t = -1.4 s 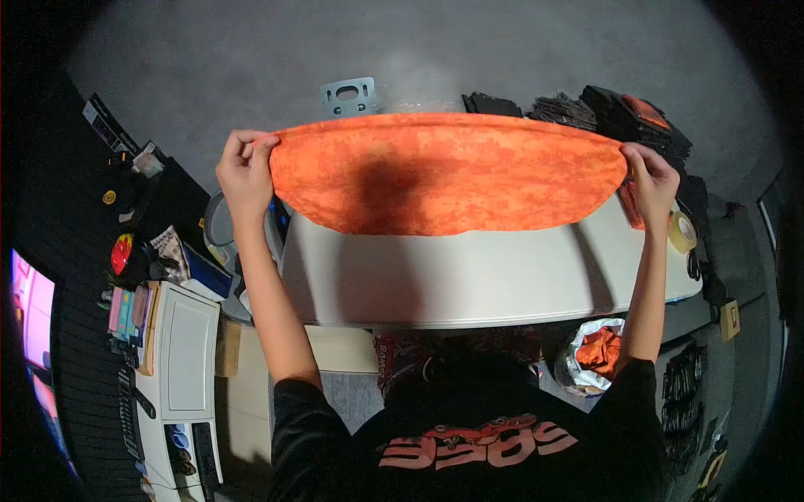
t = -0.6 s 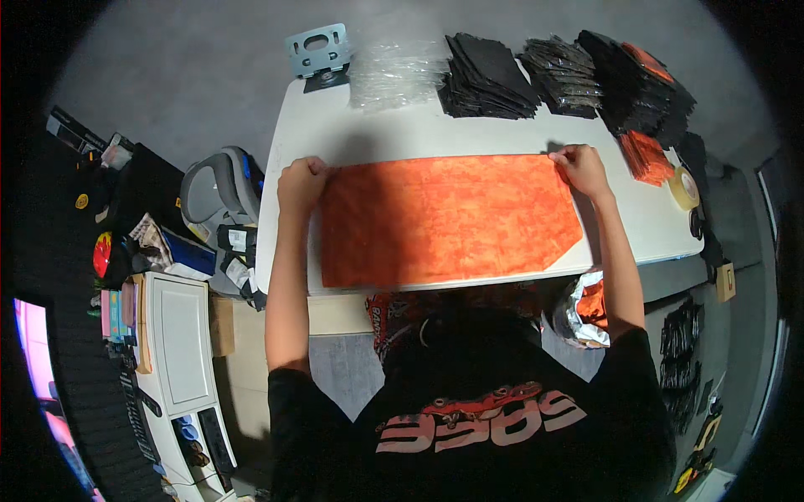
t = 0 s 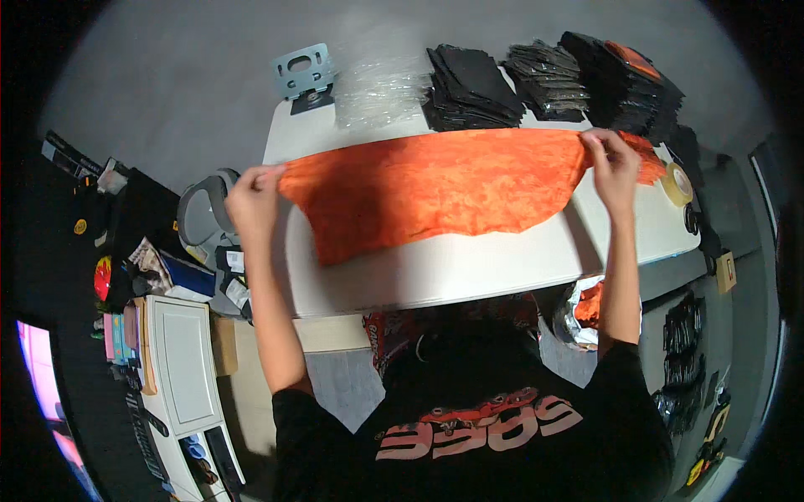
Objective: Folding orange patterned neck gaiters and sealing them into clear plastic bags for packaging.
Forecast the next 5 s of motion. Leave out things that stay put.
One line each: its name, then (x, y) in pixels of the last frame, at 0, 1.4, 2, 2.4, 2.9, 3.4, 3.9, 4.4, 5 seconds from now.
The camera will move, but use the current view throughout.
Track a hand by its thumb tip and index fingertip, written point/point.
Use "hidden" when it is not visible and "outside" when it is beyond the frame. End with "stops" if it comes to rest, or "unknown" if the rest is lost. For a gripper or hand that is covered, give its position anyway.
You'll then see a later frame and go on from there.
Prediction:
orange patterned neck gaiter: (437, 186) (435, 215) (434, 213) (438, 211) (436, 218) (435, 210) (437, 212) (435, 215) (437, 220)
left hand: (280, 170)/(273, 172) (379, 174)/(375, 159) (373, 191)/(359, 165) (443, 241)/(424, 209) (418, 240)/(389, 193) (389, 209)/(365, 169) (373, 242)/(347, 202) (360, 256)/(334, 215) (359, 217)/(334, 180)
right hand: (588, 135)/(584, 134) (482, 171)/(473, 154) (487, 185)/(496, 153) (450, 242)/(456, 205) (460, 231)/(474, 177) (497, 197)/(514, 151) (509, 237)/(529, 190) (516, 250)/(536, 198) (507, 209)/(520, 159)

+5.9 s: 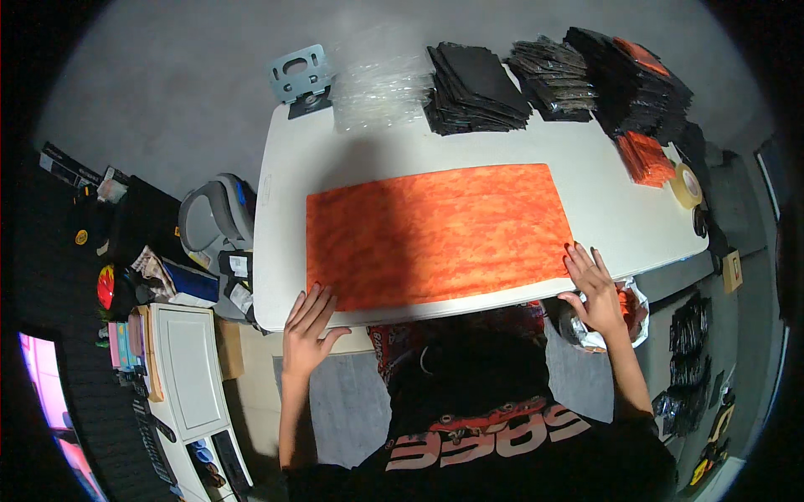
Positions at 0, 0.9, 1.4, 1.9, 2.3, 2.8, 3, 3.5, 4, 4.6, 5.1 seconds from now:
orange patterned neck gaiter: (435, 236) (436, 245) (436, 248) (439, 230) (442, 221) (436, 213) (436, 214) (436, 208) (438, 212) (438, 214) (448, 210)
left hand: (349, 329)/(333, 299) (326, 324)/(327, 316) (313, 321)/(319, 317) (294, 270)/(299, 264) (308, 219)/(306, 219) (311, 208)/(308, 208) (313, 205)/(310, 204) (315, 202)/(305, 203) (321, 248)/(312, 256) (313, 245)/(305, 243) (334, 191)/(333, 188)
right hand: (560, 297)/(568, 257) (576, 291)/(576, 267) (589, 279)/(582, 270) (593, 226)/(588, 223) (567, 184)/(560, 191) (555, 180)/(556, 178) (558, 180)/(559, 178) (555, 177)/(560, 174) (568, 217)/(578, 221) (570, 207)/(578, 217) (556, 173)/(558, 170)

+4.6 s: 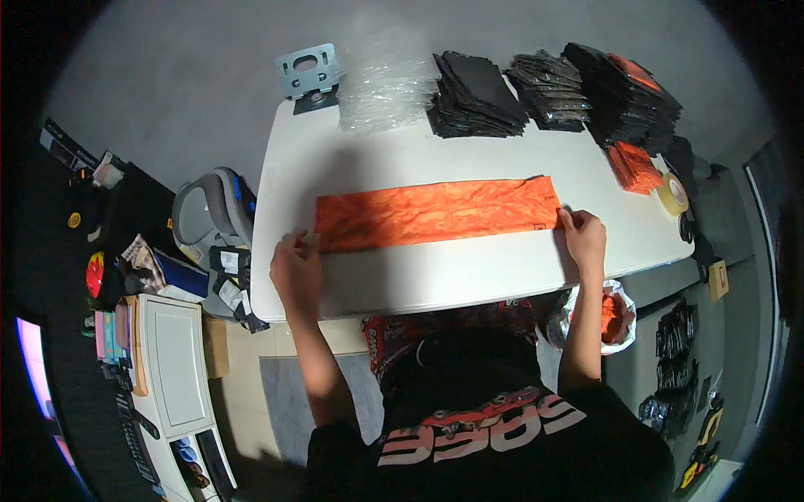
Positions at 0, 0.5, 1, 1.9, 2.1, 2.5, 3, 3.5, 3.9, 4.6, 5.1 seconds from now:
orange patterned neck gaiter: (437, 211) (446, 209) (441, 210) (441, 208) (445, 229) stops
left hand: (314, 236)/(305, 234) (336, 186)/(335, 183) (326, 202)/(321, 199) (270, 206)/(268, 201) (299, 209)/(300, 206) (320, 208)/(316, 192) (435, 233)/(423, 198) (395, 248)/(362, 202) (361, 233)/(341, 207) (429, 238)/(411, 202) (392, 247)/(360, 200)
right hand: (562, 210)/(569, 220) (549, 179)/(550, 176) (544, 186)/(541, 177) (586, 199)/(589, 196) (574, 207)/(572, 202) (555, 196)/(556, 184) (454, 235)/(464, 192) unknown

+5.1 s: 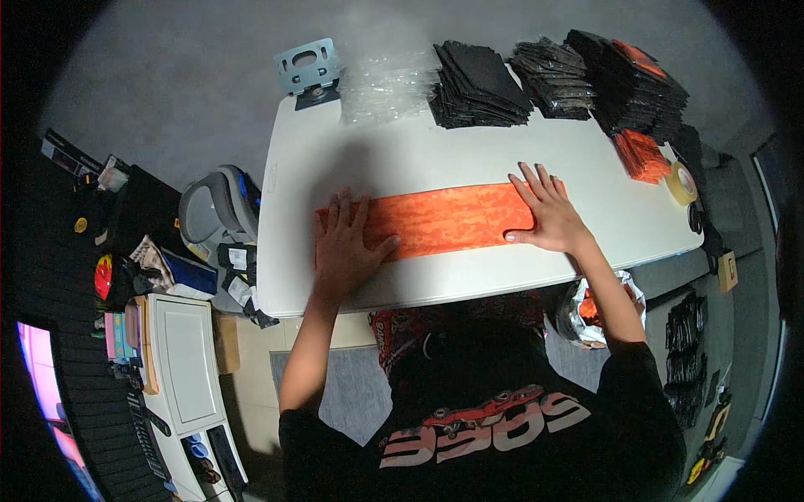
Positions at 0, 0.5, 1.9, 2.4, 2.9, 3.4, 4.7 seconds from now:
orange patterned neck gaiter: (443, 221) (439, 221) (475, 214) (491, 217) (504, 219) (505, 217) (507, 212)
left hand: (396, 240)/(363, 194) (326, 226)/(310, 226) (355, 213)/(346, 212) (482, 183)/(477, 173) (471, 183)/(468, 181) (468, 191)/(465, 186) (457, 186)/(449, 179)

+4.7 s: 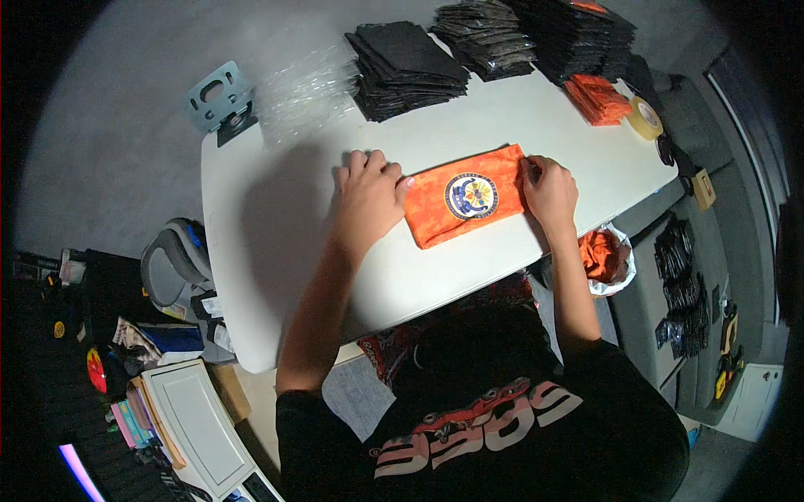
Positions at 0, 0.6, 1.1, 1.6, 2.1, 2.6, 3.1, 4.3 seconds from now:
left hand: (404, 183)/(394, 177) (456, 221)/(439, 182) (455, 220)/(433, 178) (455, 226)/(426, 173) (459, 228)/(427, 173) (451, 222)/(422, 166) (394, 182)/(385, 185) (401, 185)/(395, 184)
right hand: (526, 165)/(529, 163) (465, 199)/(460, 163) (481, 193)/(481, 148) (492, 212)/(494, 148) (496, 219)/(498, 145) (497, 216)/(500, 142) (428, 246)/(438, 231) (519, 157)/(528, 161)

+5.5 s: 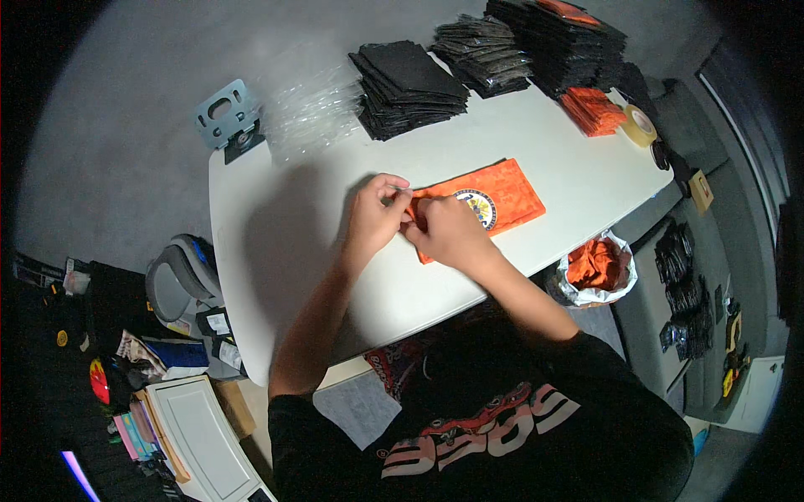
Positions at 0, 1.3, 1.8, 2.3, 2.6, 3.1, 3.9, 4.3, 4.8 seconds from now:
orange patterned neck gaiter: (484, 205) (502, 195) (509, 195) (498, 204) (495, 201) (495, 207) (515, 259) (516, 214) (499, 212)
left hand: (408, 190)/(406, 186) (411, 195)/(412, 189) (502, 207)/(494, 177) (501, 215)/(480, 176) (506, 223)/(477, 173) (508, 230)/(479, 179) (496, 294)/(503, 248) (476, 198)/(493, 215) (469, 203)/(476, 208)
right hand: (410, 224)/(428, 222) (527, 188)/(539, 181) (526, 209)/(531, 196) (498, 201)/(488, 165) (501, 214)/(491, 169) (504, 225)/(495, 176) (547, 277)/(525, 242) (551, 176)/(533, 176) (507, 180)/(499, 174)

